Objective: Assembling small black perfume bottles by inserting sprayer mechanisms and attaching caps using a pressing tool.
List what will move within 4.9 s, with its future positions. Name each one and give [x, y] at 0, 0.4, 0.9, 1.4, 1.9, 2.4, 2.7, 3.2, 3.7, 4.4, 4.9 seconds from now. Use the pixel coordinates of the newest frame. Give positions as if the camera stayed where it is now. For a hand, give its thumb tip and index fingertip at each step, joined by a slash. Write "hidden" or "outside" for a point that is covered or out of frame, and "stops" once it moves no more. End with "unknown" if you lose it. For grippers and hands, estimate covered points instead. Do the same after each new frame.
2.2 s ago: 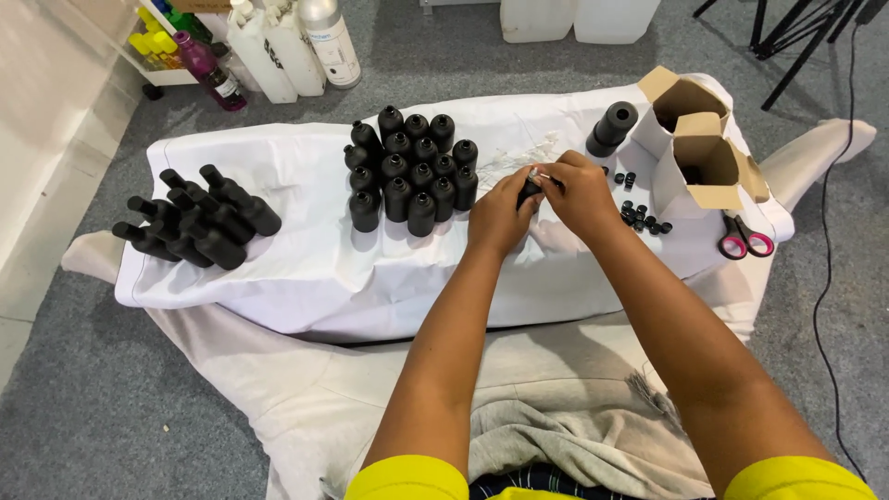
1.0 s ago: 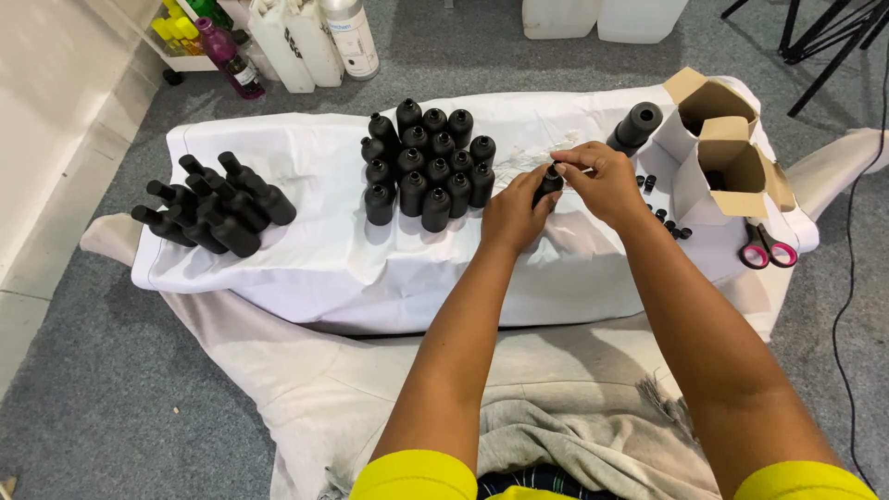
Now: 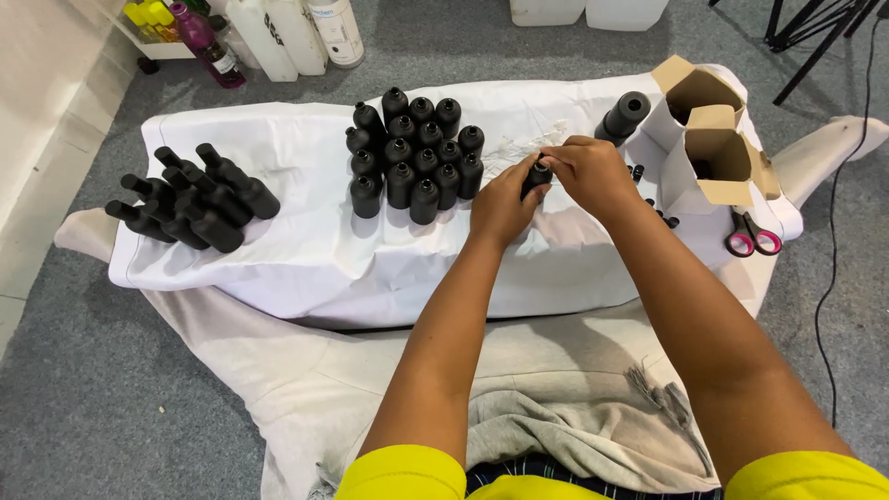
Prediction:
small black perfume bottle: [535, 182] [535, 183] [535, 183] [535, 179] [536, 178] [535, 178] [537, 178] [535, 181] [533, 183] [532, 185] [547, 161]
black cylindrical pressing tool: [624, 118] [624, 118] [624, 118] [624, 118] [609, 124] [630, 89] [566, 120] [553, 123] [541, 132] [549, 130] [573, 84]
left hand: [539, 192]/[535, 156] [546, 191]/[537, 158] [544, 188]/[538, 146] [544, 188]/[536, 151] [544, 187]/[535, 155] [542, 187]/[533, 157] [543, 187]/[535, 156] [542, 189]/[532, 160] [542, 186]/[533, 167] [546, 197]/[531, 182] [562, 170]/[549, 149]
right hand: [550, 157]/[544, 151] [553, 163]/[551, 154] [550, 165]/[549, 155] [594, 118]/[589, 113] [618, 125]/[612, 96] [672, 49]/[660, 55] [592, 74]/[593, 71] [579, 76]/[575, 77] [547, 95]/[551, 92] [537, 110]/[553, 100] [566, 50]/[576, 48]

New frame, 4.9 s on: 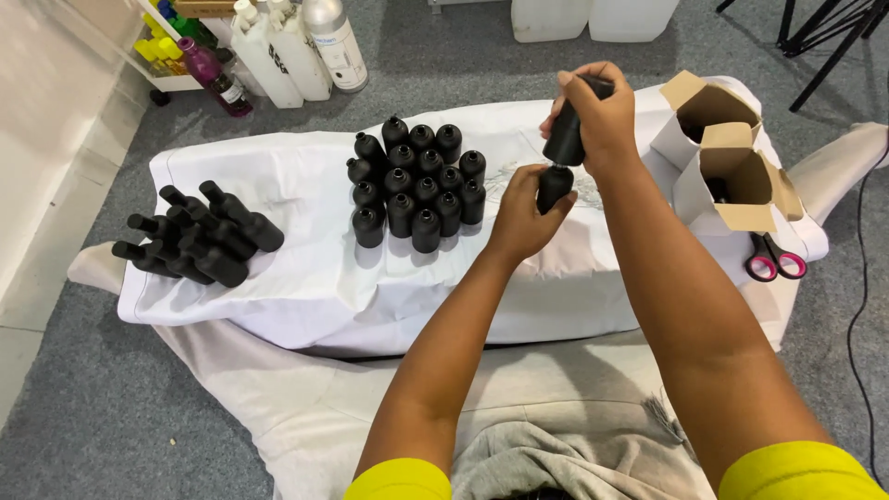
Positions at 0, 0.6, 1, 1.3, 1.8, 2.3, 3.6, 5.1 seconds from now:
black cylindrical pressing tool: [572, 125] [555, 129] [550, 135] stops
left hand: [569, 197]/[554, 175] [565, 199]/[554, 192] [559, 204]/[553, 196] [555, 202]/[549, 192] [560, 208]/[550, 194] [555, 204]/[549, 195] [559, 206]/[550, 193] [561, 215]/[556, 209]
right hand: [567, 79]/[577, 75] [541, 112]/[553, 90] [539, 115]/[553, 99] [544, 117]/[559, 103] [550, 119]/[564, 104] [547, 122]/[561, 103] [552, 107]/[571, 105] [543, 104]/[547, 117]

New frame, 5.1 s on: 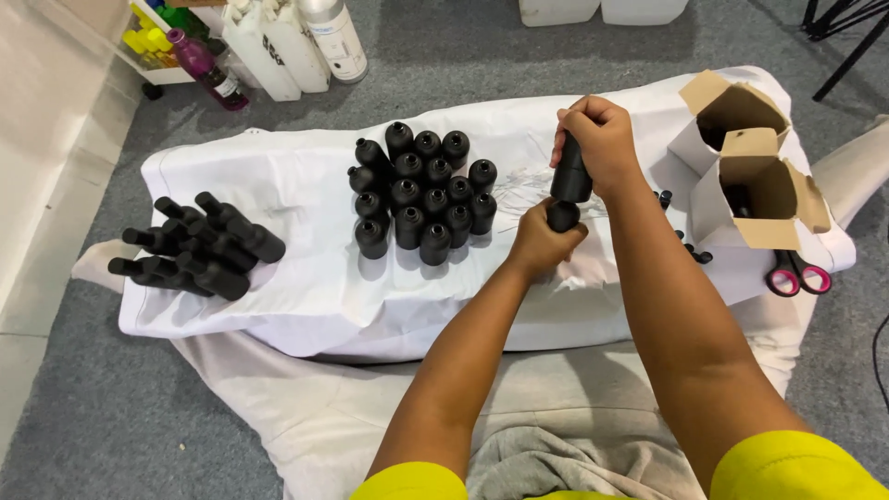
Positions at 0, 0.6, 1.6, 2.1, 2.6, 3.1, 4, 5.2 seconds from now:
black cylindrical pressing tool: [574, 162] [569, 162] [576, 168] [578, 157] [586, 140] [574, 146] [580, 161] [599, 139]
left hand: [579, 232]/[575, 225] [578, 226]/[571, 213] [579, 228]/[574, 205] [584, 226]/[577, 207] [574, 197]/[581, 197] [565, 211]/[579, 207] [582, 219]/[574, 219] [551, 188]/[584, 189]
right hand: [561, 114]/[566, 128] [567, 114]/[571, 126] [571, 115]/[575, 125] [578, 98]/[576, 119] [588, 91]/[591, 93] [580, 109]/[576, 98] [577, 119]/[587, 115] [615, 90]/[622, 86]

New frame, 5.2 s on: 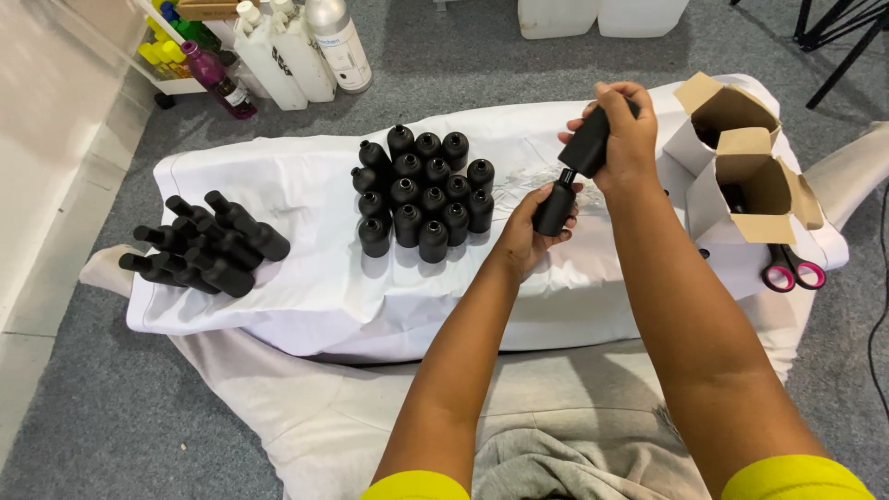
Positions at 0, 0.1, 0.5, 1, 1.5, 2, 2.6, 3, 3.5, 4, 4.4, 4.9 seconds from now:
black cylindrical pressing tool: [592, 137] [584, 141] [578, 150] [575, 158] [567, 153] [580, 153] [616, 137] [600, 138] [582, 145] [575, 155] [572, 157] [582, 159]
left hand: [546, 186]/[578, 187] [547, 185]/[578, 188] [568, 213]/[579, 200] [572, 211]/[568, 210] [566, 211]/[571, 199] [576, 221]/[566, 194] [558, 185]/[579, 188] [579, 202]/[584, 189] [584, 209]/[581, 201] [574, 210]/[572, 211] [576, 212]/[571, 211] [584, 223]/[577, 221]
right hand: [606, 90]/[613, 87] [600, 87]/[601, 89] [584, 103]/[587, 112] [566, 121]/[578, 121] [559, 122]/[571, 113] [577, 116]/[594, 113] [644, 90]/[643, 90] [624, 93]/[626, 90] [593, 95]/[582, 96] [569, 117]/[571, 114] [561, 123]/[571, 119] [574, 118]/[585, 117]

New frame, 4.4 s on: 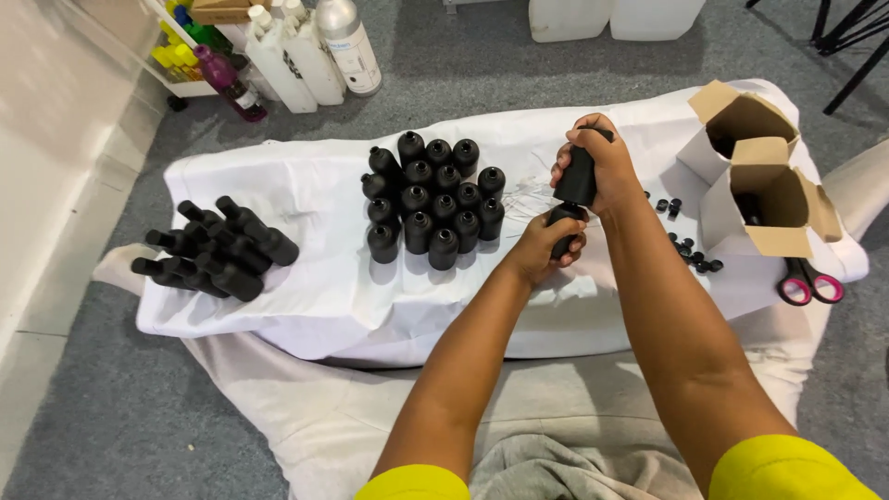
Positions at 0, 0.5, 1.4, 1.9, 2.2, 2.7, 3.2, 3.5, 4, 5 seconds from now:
small black perfume bottle: [564, 229] [568, 222] [561, 208] [568, 212] [567, 213] [561, 210] stops
black cylindrical pressing tool: [581, 167] [591, 169] [632, 148] [598, 153] [589, 161] [574, 157] [573, 164] stops
left hand: [584, 222]/[579, 221] [591, 233]/[584, 231] [585, 218]/[566, 199] [592, 220]/[573, 204] [590, 216]/[571, 205] [581, 222]/[569, 217] stops
right hand: [570, 132]/[580, 128] [583, 128]/[594, 127] [655, 96]/[659, 102] [604, 105]/[615, 103] [584, 112]/[599, 112] [558, 126]/[575, 115] [565, 132]/[578, 122] stops

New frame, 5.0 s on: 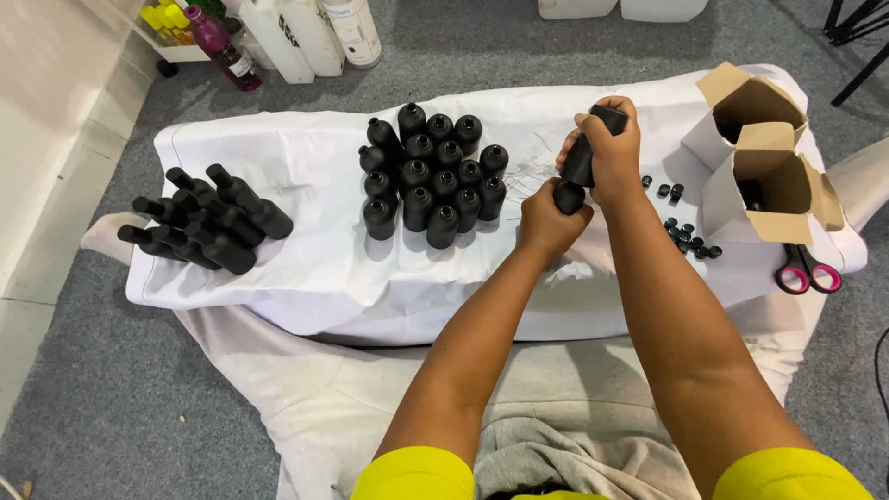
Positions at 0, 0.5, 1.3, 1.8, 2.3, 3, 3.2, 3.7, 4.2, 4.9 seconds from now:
small black perfume bottle: [567, 199] [570, 195] [579, 199] [577, 198] [574, 192] [581, 190] [581, 184] [571, 190] [575, 197] [596, 215]
black cylindrical pressing tool: [588, 147] [595, 142] [665, 115] [657, 134] [667, 133] stops
small black sprayer collar: hidden hidden [591, 180] [589, 178] [586, 173] [601, 161] [596, 157] [581, 162] [593, 170] [604, 192]
left hand: [579, 211]/[571, 199] [585, 209]/[576, 193] [593, 212]/[586, 186] [590, 210]/[582, 183] [596, 200]/[573, 179] [610, 201]/[583, 170] [606, 195]/[582, 170] [557, 169]/[575, 174] [556, 170]/[580, 177] [558, 173]/[569, 192]
right hand: [583, 113]/[599, 105] [607, 97]/[620, 97] [652, 106]/[692, 77] [648, 137]/[667, 105] [686, 109]/[686, 96] [596, 170]/[606, 161] [598, 160]/[603, 161] [592, 173]/[583, 166] [588, 167]/[592, 172] [601, 200]/[609, 188]

